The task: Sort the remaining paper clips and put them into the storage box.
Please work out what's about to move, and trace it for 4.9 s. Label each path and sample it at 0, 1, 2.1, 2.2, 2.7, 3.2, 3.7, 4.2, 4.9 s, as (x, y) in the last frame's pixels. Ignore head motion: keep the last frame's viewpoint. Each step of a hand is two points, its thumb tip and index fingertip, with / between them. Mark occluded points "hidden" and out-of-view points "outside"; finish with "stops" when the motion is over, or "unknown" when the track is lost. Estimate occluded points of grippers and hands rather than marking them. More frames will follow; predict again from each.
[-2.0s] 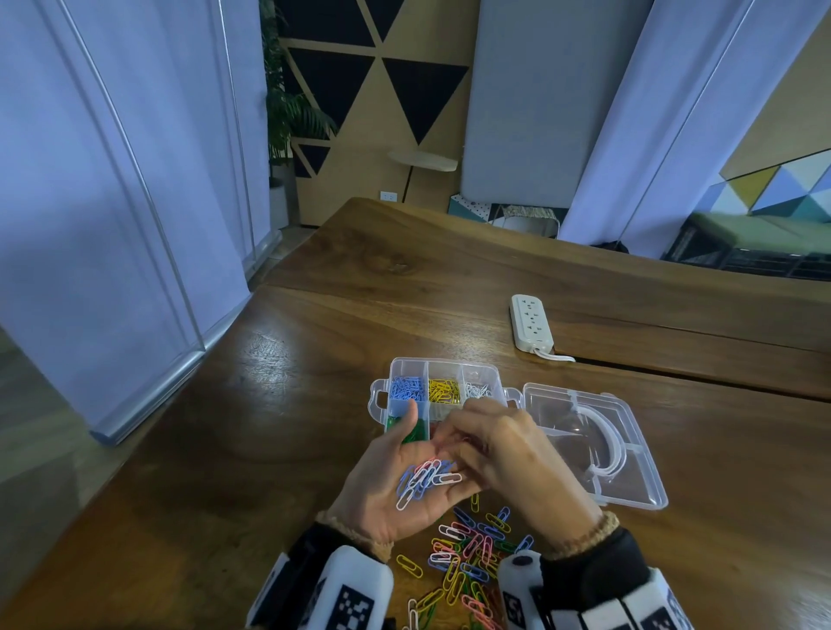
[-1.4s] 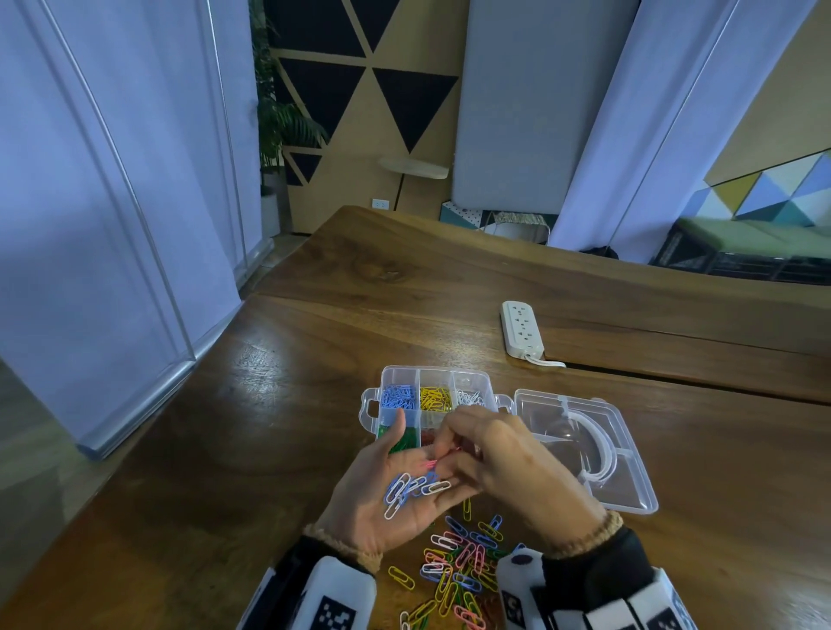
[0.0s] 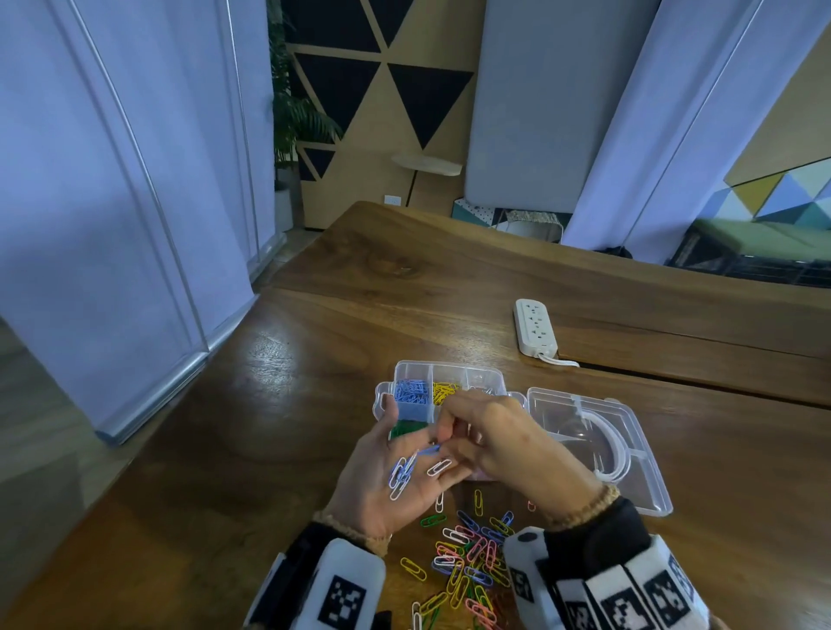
bunch of white paper clips: (413, 475) (403, 492) (410, 487) (415, 485) (418, 481) (412, 493) (421, 487) (419, 497) (425, 489)
bunch of blue paper clips: (403, 470) (416, 482) (423, 467) (427, 459) (436, 447) (420, 469) (415, 468) (410, 478) (406, 456)
left hand: (398, 392)/(471, 417) (431, 415)/(480, 424) (406, 401)/(465, 433) (407, 400)/(470, 427) (421, 404)/(478, 419) (442, 430)/(467, 436) (426, 415)/(466, 425) (442, 453)/(486, 443) (408, 401)/(471, 420)
right hand: (446, 445)/(439, 438) (419, 477)/(401, 466) (428, 472)/(428, 463) (432, 464)/(435, 454) (433, 454)/(443, 445) (423, 472)/(417, 463) (418, 461)/(410, 452) (402, 478)/(397, 462) (406, 458)/(404, 445)

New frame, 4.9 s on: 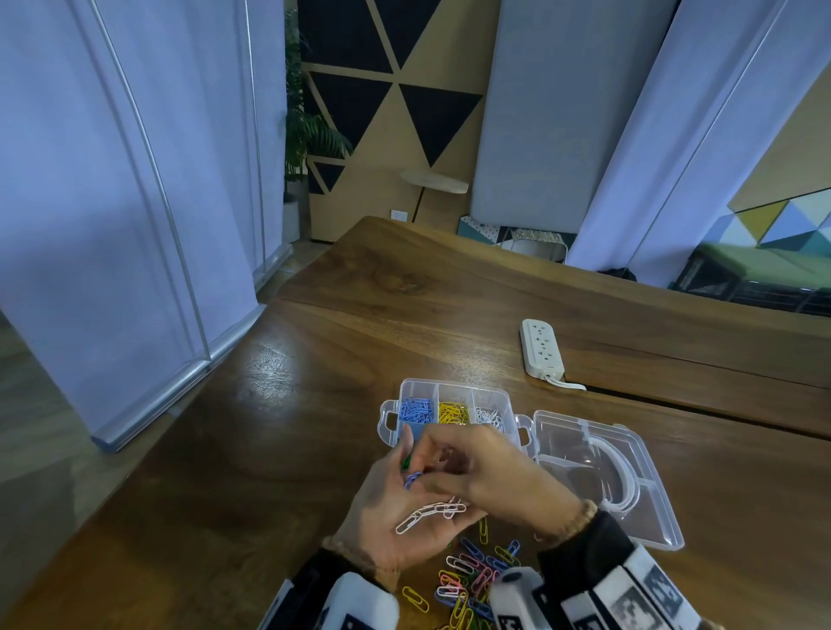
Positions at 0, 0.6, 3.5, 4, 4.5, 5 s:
pile of mixed-color paper clips: (470, 585) (470, 585) (470, 585) (454, 629) (479, 621) (479, 621)
bunch of white paper clips: (430, 514) (417, 504) hidden hidden hidden hidden
bunch of blue paper clips: (412, 479) (424, 385) hidden hidden hidden hidden
left hand: (414, 422)/(479, 444) (442, 436)/(482, 458) unknown
right hand: (411, 481)/(409, 468) (427, 384)/(426, 383) unknown

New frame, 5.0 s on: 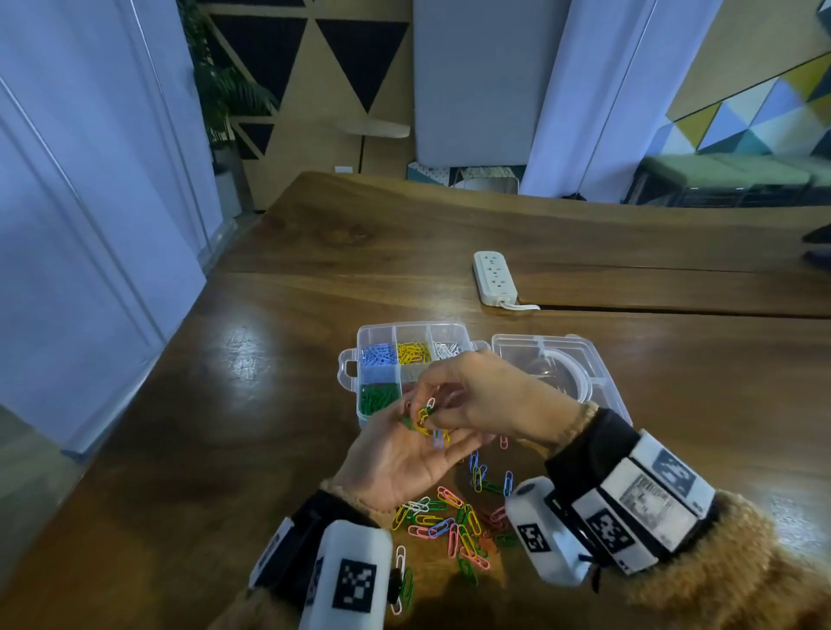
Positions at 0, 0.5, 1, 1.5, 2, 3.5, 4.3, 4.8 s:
bunch of yellow paper clips: (427, 426) (434, 434) (443, 436) (445, 435) (442, 431) (427, 432) (398, 417) (419, 434)
bunch of pink paper clips: hidden (419, 427) (427, 427) (424, 422) (436, 418) (461, 348) hidden hidden
few blue paper clips: hidden (438, 423) (445, 432) (450, 432) (444, 430) (432, 427) (402, 405) (435, 430)
bunch of green paper clips: (408, 421) (415, 442) (417, 442) (410, 437) (406, 436) (400, 433) (375, 421) (397, 433)
left hand: (432, 389)/(466, 386) (454, 407)/(471, 399) (450, 406)/(477, 400) (415, 377)/(485, 397) (421, 376)/(488, 404) (398, 371)/(466, 396) (349, 360)/(435, 373) (390, 358)/(461, 392)
right hand: (425, 423)/(409, 414) (452, 414)/(433, 410) (472, 404)/(447, 406) (466, 422)/(458, 400) (475, 398)/(469, 385) (454, 356)/(459, 354) (419, 393)/(402, 388) (433, 410)/(433, 396)

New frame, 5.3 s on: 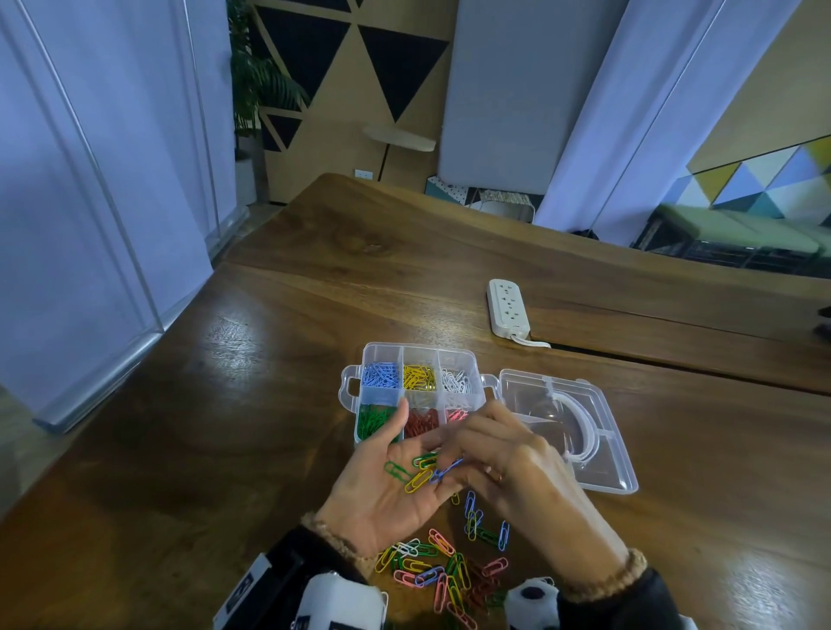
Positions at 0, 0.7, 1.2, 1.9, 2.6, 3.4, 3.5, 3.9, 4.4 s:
bunch of yellow paper clips: (419, 478) (423, 468) (409, 457) (321, 410) (349, 416) (380, 443) (380, 443) (378, 456) (388, 458)
few blue paper clips: (447, 469) (458, 418) (462, 416) (440, 352) hidden hidden hidden hidden hidden
bunch of green paper clips: (400, 470) (398, 469) (382, 457) (296, 418) (326, 421) (361, 440) (361, 441) (359, 444) (372, 467)
left hand: (410, 395)/(480, 426) (408, 397)/(475, 426) (387, 387)/(452, 415) (280, 359)/(352, 360) (298, 364)/(381, 374) (338, 368)/(412, 383) (340, 368)/(409, 386) (347, 375)/(428, 398) (357, 375)/(428, 392)
right hand: (444, 472)/(437, 462) (459, 429)/(456, 416) (460, 425)/(462, 416) (445, 347)/(442, 347) (402, 334)/(386, 342) (393, 438)/(386, 425) (393, 439)/(390, 430) (381, 457)/(367, 445) (391, 452)/(376, 446)

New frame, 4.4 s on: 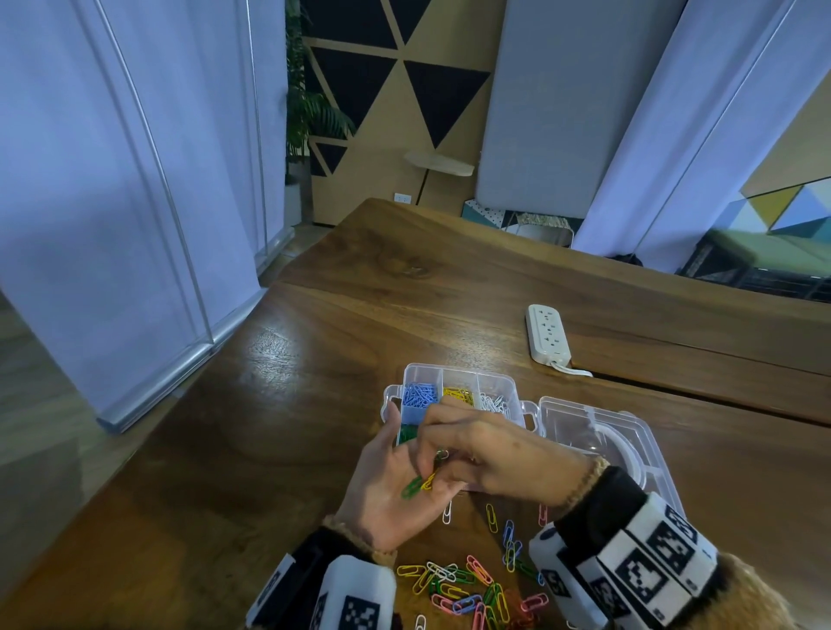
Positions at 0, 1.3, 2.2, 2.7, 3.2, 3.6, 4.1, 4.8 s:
bunch of green paper clips: (413, 487) (412, 463) (415, 431) hidden hidden hidden hidden hidden
single white paper clip: hidden (410, 448) (389, 436) (367, 426) (456, 404) (526, 386) (505, 402) hidden
left hand: (401, 396)/(470, 416) (373, 398)/(452, 416) (354, 396)/(416, 387) (331, 392)/(390, 382) (355, 390)/(435, 396) (378, 387)/(414, 381) (353, 420)/(381, 399) (422, 574)/(416, 530)
right hand: (434, 474)/(419, 467) (426, 443)/(409, 437) (415, 433)/(413, 425) (444, 407)/(432, 409) (413, 429)/(410, 425) (540, 383)/(533, 384) (525, 405)/(522, 402) (560, 602)/(539, 572)

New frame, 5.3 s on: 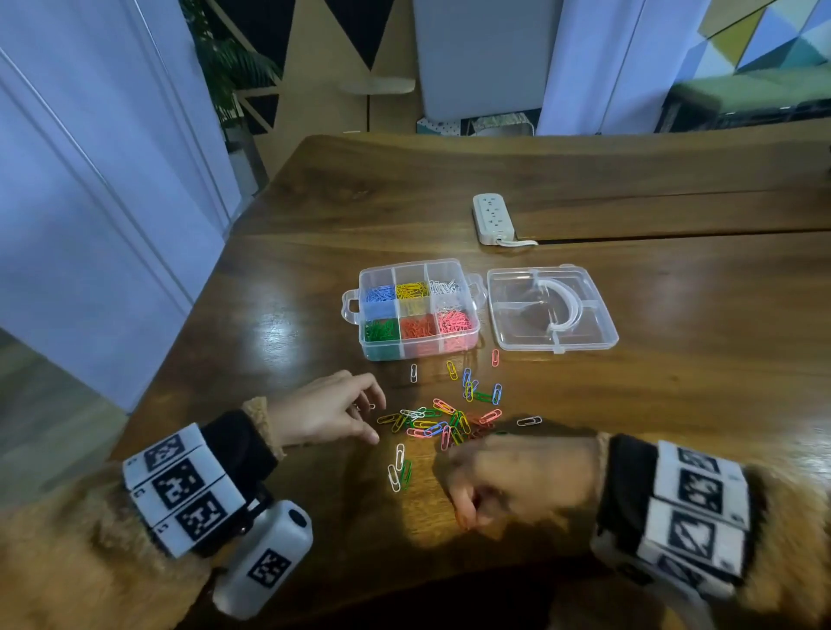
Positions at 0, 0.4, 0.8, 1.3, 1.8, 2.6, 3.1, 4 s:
pile of mixed-color paper clips: (439, 422) (439, 422) (454, 422) (446, 422) (450, 424) (443, 425) (440, 414) (400, 314)
left hand: (383, 438)/(387, 406) (389, 471)/(384, 366) (426, 450)/(437, 374) (394, 507)/(401, 392) (426, 469)/(442, 387) (435, 456)/(434, 385) (429, 430)/(426, 409) (403, 277)/(434, 263)
right hand: (495, 503)/(473, 512) (495, 389)/(481, 342) (491, 394)/(478, 362) (492, 399)/(473, 374) (527, 498)/(506, 405) (468, 447)/(455, 360) (439, 440)/(428, 402) (415, 310)/(388, 301)

